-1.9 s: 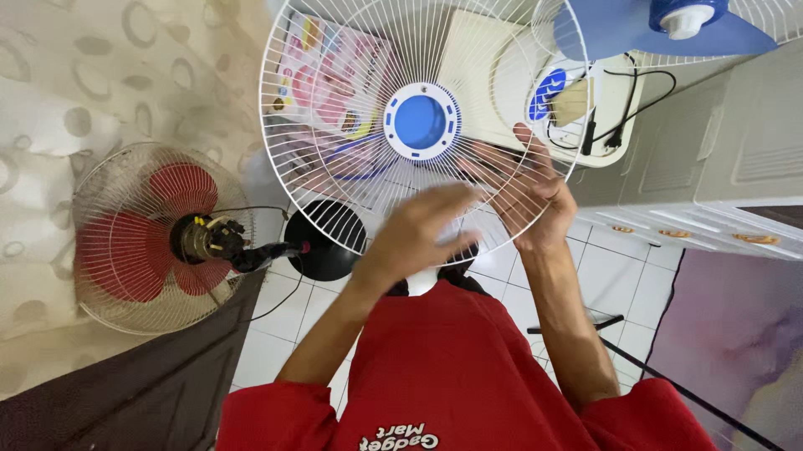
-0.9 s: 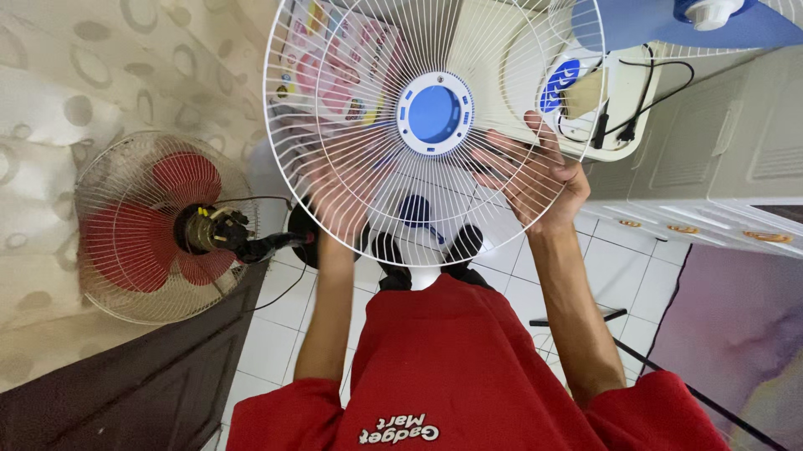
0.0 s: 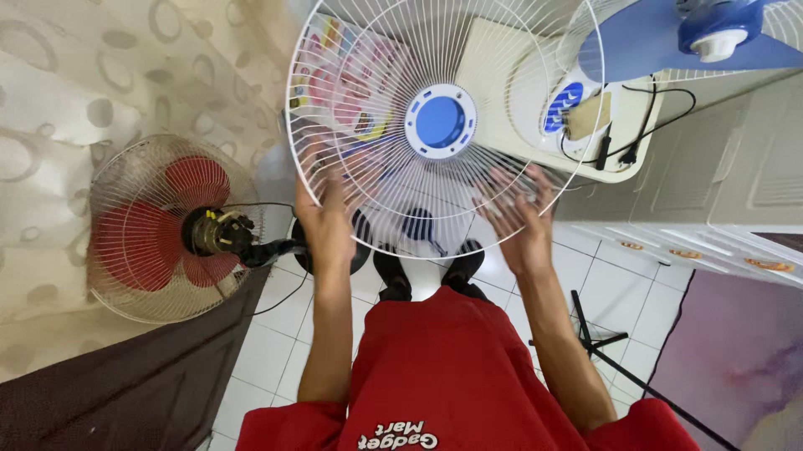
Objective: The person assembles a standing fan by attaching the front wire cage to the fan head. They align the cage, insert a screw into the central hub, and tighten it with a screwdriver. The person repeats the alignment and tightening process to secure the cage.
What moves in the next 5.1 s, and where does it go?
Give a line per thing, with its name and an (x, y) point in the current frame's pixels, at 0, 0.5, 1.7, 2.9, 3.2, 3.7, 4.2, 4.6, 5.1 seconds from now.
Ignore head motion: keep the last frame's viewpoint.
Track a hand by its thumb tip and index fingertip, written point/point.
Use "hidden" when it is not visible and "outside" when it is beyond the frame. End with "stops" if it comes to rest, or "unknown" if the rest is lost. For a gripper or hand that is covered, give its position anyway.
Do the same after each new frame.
white wire fan cage with blue hub: (440, 121) (440, 150) (451, 130) (488, 156) (496, 163) (495, 166) (496, 172) (478, 151) (520, 148)
left hand: (334, 170)/(317, 140) (317, 122)/(308, 97) (343, 168)/(299, 138) (367, 159)/(341, 121) (381, 156)/(357, 117) (378, 164)/(352, 124) (379, 168)/(353, 126) (363, 157)/(338, 114) (395, 211)/(367, 177)
right hand: (522, 192)/(535, 163) (577, 134)/(581, 118) (615, 140)/(579, 117) (636, 143)/(548, 114) (552, 131)/(488, 126) (535, 138)/(480, 133) (537, 140)/(489, 131) (663, 162)/(659, 150) (472, 177)/(494, 158)

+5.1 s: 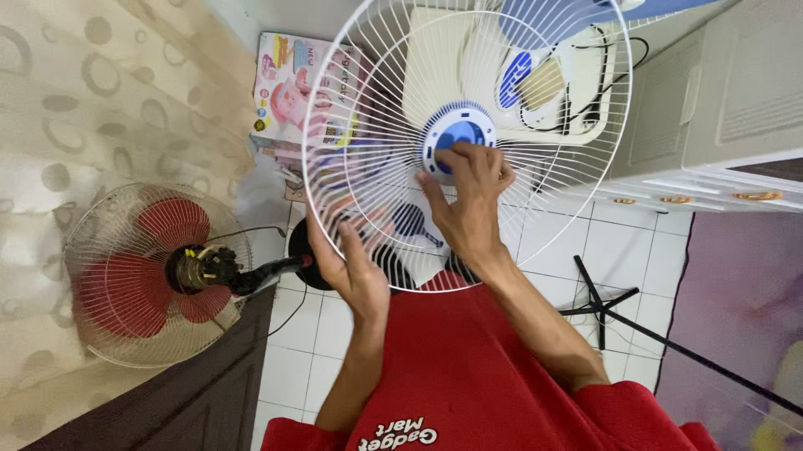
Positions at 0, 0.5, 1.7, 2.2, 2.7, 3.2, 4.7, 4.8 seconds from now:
white wire fan cage with blue hub: (458, 142) (453, 144) (459, 143) (421, 128) (430, 99) (422, 96) (417, 96) (412, 91)
left hand: (345, 228)/(313, 198) (331, 187)/(371, 156) (329, 179)/(319, 153) (327, 122)/(330, 116) (353, 92)/(354, 85) (345, 99)/(346, 91) (340, 102)/(344, 94) (335, 101)/(337, 91)
right hand: (419, 178)/(436, 156) (421, 192)/(429, 176) (426, 174)/(435, 157) (514, 137)/(526, 121) (513, 102)/(514, 91) (495, 101)/(517, 74) (420, 98)/(427, 72) (418, 126)/(424, 90)

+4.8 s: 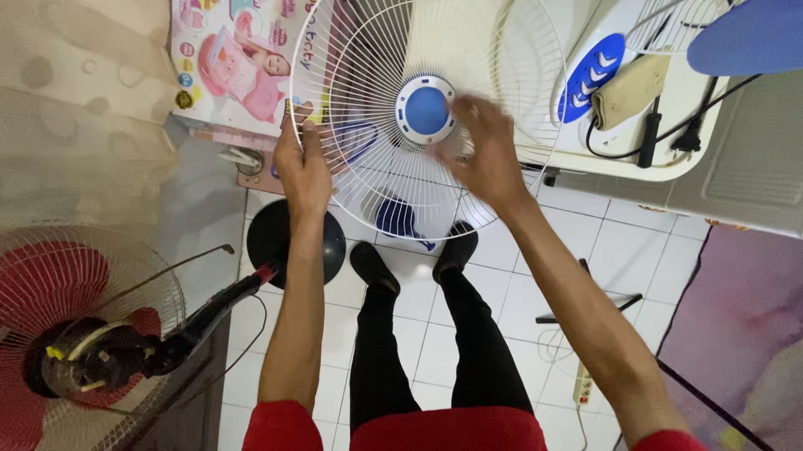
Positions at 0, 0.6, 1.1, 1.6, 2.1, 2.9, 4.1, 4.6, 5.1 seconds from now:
white wire fan cage with blue hub: (427, 110) (407, 93) (416, 79) (438, 102) (451, 99) (445, 100) (445, 99) (445, 97) (438, 98)
left hand: (311, 124)/(314, 105) (256, 110)/(271, 76) (424, 144)/(374, 90) (449, 143)/(417, 82) (443, 143)/(417, 77) (442, 146)/(413, 85) (453, 144)/(415, 80) (454, 141)/(416, 77) (444, 134)/(403, 87)
right hand: (434, 164)/(447, 113) (472, 202)/(483, 170) (532, 159)/(524, 161) (527, 170)/(523, 164) (454, 143)/(490, 85) (439, 143)/(473, 78) (448, 137)/(469, 75) (453, 139)/(477, 79) (536, 137)/(546, 122)

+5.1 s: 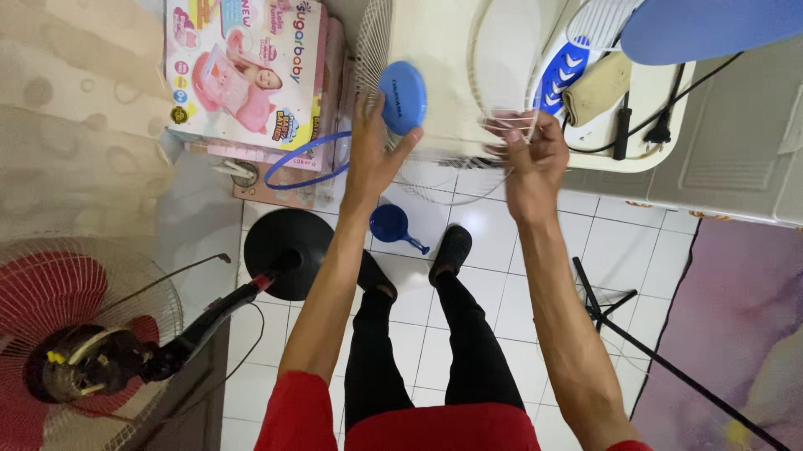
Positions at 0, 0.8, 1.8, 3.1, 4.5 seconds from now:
white wire fan cage with blue hub: (414, 99) (276, 131) (399, 148) (420, 156) (393, 113)
left hand: (422, 133)/(380, 90) (202, 268)/(127, 190) (288, 179)/(276, 162) (298, 164)/(291, 138) (293, 147)/(291, 129)
right hand: (508, 132)/(517, 117) (301, 311)/(288, 276) (520, 119)/(502, 109) (557, 133)/(548, 114) (573, 137)/(584, 132)

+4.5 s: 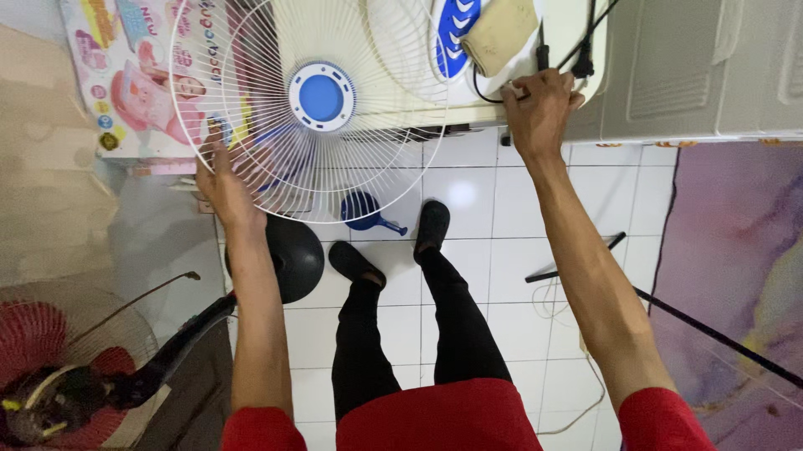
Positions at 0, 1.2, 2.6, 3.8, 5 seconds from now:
white wire fan cage with blue hub: (321, 96) (358, 241) (297, 268) (395, 285) (393, 290)
left hand: (220, 148)/(217, 131) (221, 308)/(223, 272) (175, 370)/(62, 367) (255, 403)/(121, 393) (247, 418)/(107, 422)
right hand: (509, 90)/(519, 83) (447, 227)/(470, 203) (537, 235)/(534, 169) (424, 249)/(374, 203) (416, 240)/(359, 219)

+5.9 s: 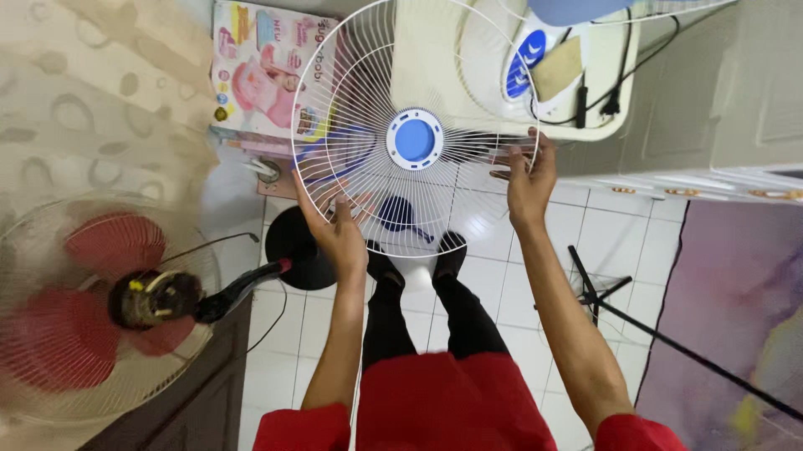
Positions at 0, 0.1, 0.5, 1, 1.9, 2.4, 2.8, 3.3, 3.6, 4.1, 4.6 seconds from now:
white wire fan cage with blue hub: (414, 139) (407, 129) (403, 94) (410, 89) (448, 86) (432, 81) (418, 83) stops
left hand: (344, 200)/(297, 173) (344, 184)/(299, 160) (350, 156)/(307, 134) (361, 145)/(316, 134) (443, 135)/(435, 117) (438, 123)/(434, 113) (359, 100)/(356, 89) (420, 106)/(423, 94) (420, 107)/(425, 98) (423, 103)/(426, 97) (430, 102)/(431, 98)
right hand: (515, 149)/(528, 130) (506, 137)/(520, 119) (498, 103)/(514, 79) (504, 108)/(522, 83) (562, 118)/(568, 117) (538, 116)/(540, 113) (441, 104)/(438, 99) (432, 100)/(431, 95) (432, 101)/(433, 102) (433, 97)/(434, 102) (573, 89)/(570, 89)

